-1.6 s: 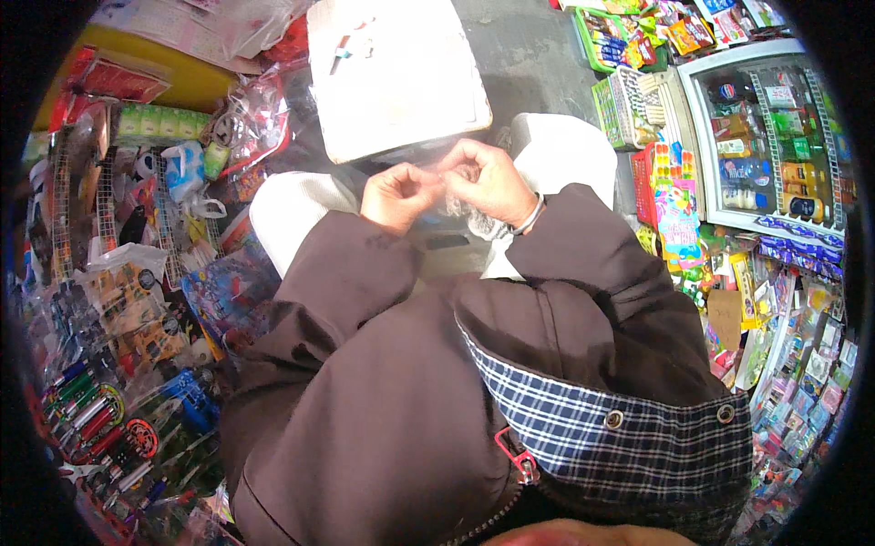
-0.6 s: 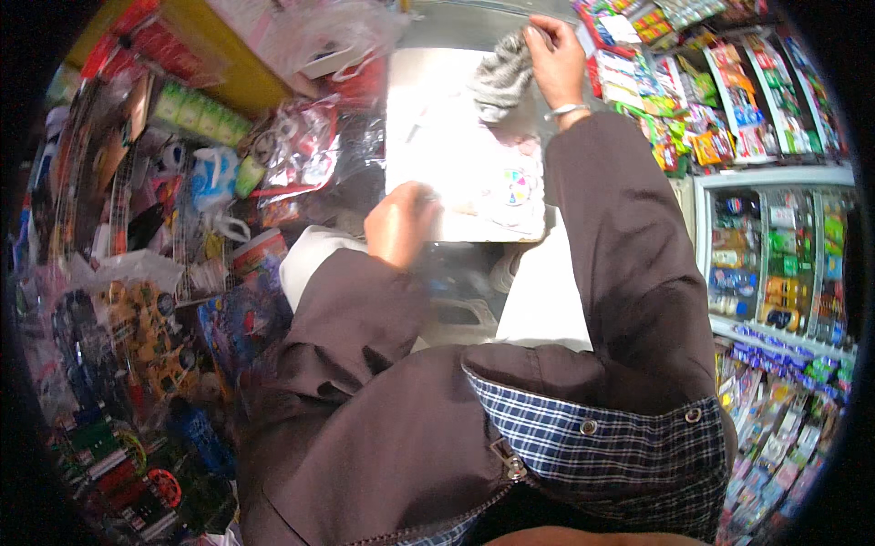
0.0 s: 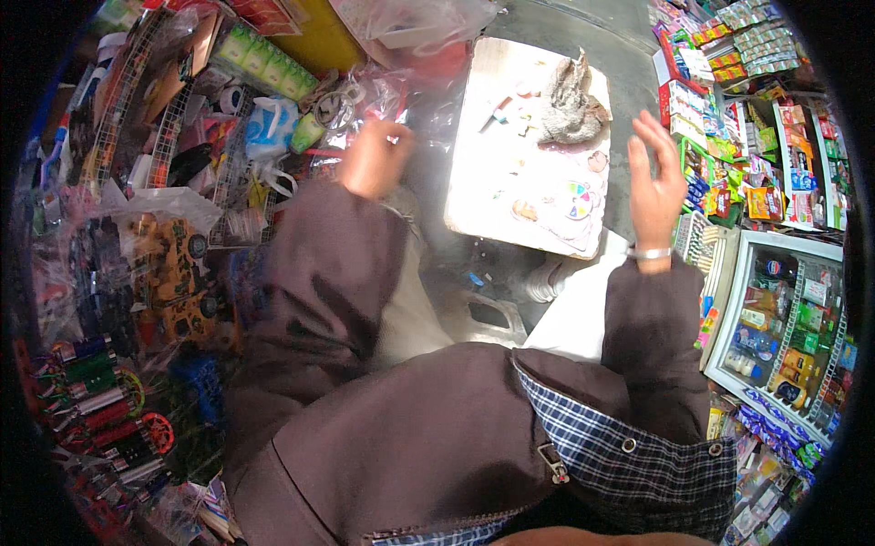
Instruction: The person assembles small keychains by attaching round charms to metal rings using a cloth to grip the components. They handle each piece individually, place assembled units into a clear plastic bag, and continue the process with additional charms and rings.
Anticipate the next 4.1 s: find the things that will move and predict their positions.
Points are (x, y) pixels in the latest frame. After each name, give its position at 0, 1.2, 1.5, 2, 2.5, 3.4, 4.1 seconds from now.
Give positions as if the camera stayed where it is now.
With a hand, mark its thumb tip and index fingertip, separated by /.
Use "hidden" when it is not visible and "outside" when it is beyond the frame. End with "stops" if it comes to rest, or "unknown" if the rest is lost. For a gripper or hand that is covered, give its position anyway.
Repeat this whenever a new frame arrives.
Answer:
clear round spool: hidden (459, 137) (511, 199) (518, 210) (510, 211) (493, 173) (568, 111)
left hand: (407, 146)/(403, 135) (449, 167)/(446, 163) (506, 221)/(501, 209) (513, 224)/(512, 208) (513, 214)/(508, 209) (488, 178)/(488, 168) (566, 149)/(577, 129)
right hand: (624, 145)/(629, 129) (546, 204)/(548, 187) (557, 219)/(565, 207) (552, 227)/(558, 220) (539, 231)/(549, 226) (593, 201)/(581, 201) (612, 191)/(609, 191)

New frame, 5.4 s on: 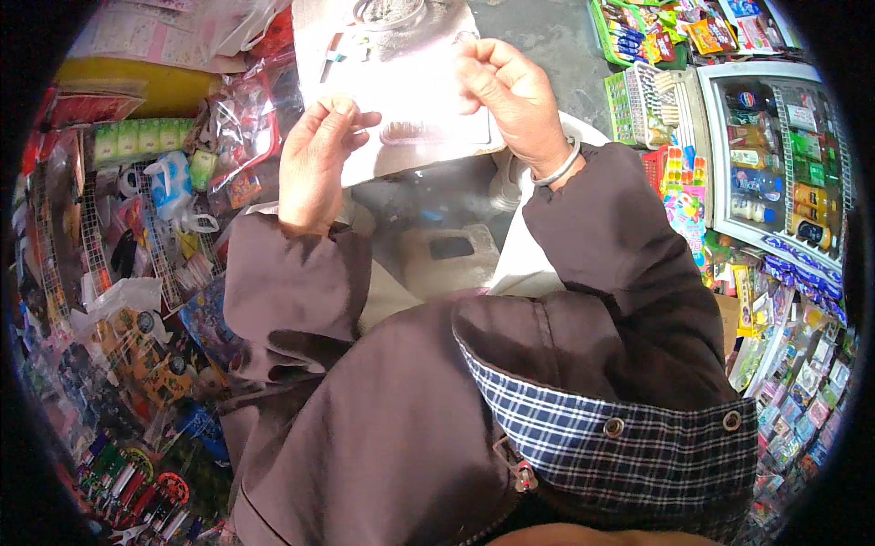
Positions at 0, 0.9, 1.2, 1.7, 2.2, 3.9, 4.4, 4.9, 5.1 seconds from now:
small pale charm: (358, 115) (376, 136) (380, 135) (380, 134) (388, 139) (381, 123) (386, 122) (380, 121) (379, 116)
left hand: (339, 102)/(353, 107) (367, 136)/(376, 138) (371, 138)/(380, 130) (372, 140)/(381, 128) (383, 145)/(384, 131) (364, 129)/(382, 108) (373, 133)/(385, 111) (375, 133)/(379, 120) (373, 129)/(378, 118)
right hand: (445, 89)/(445, 66) (386, 133)/(382, 68) (387, 130)/(388, 68) (392, 129)/(389, 75) (387, 140)/(379, 70) (395, 129)/(386, 59) (393, 132)/(387, 59) (396, 125)/(390, 61) (397, 120)/(394, 60)

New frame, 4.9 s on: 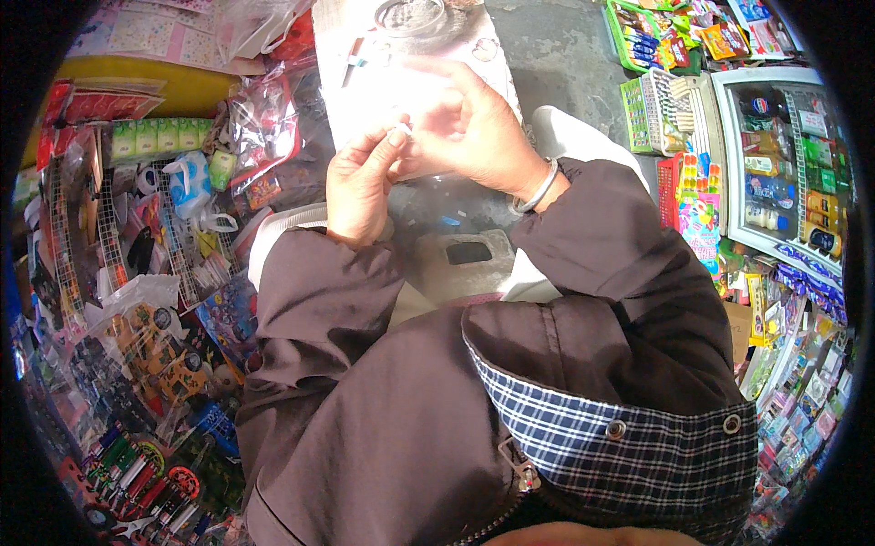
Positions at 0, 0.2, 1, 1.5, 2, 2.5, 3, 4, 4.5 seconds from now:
right hand: (419, 131)/(413, 68) (420, 126)/(417, 67) (417, 126)/(421, 61) (417, 126)/(423, 59) (428, 126)/(419, 61) (427, 132)/(421, 65) (422, 133)/(421, 61) (422, 120)/(430, 56) (427, 125)/(423, 67)

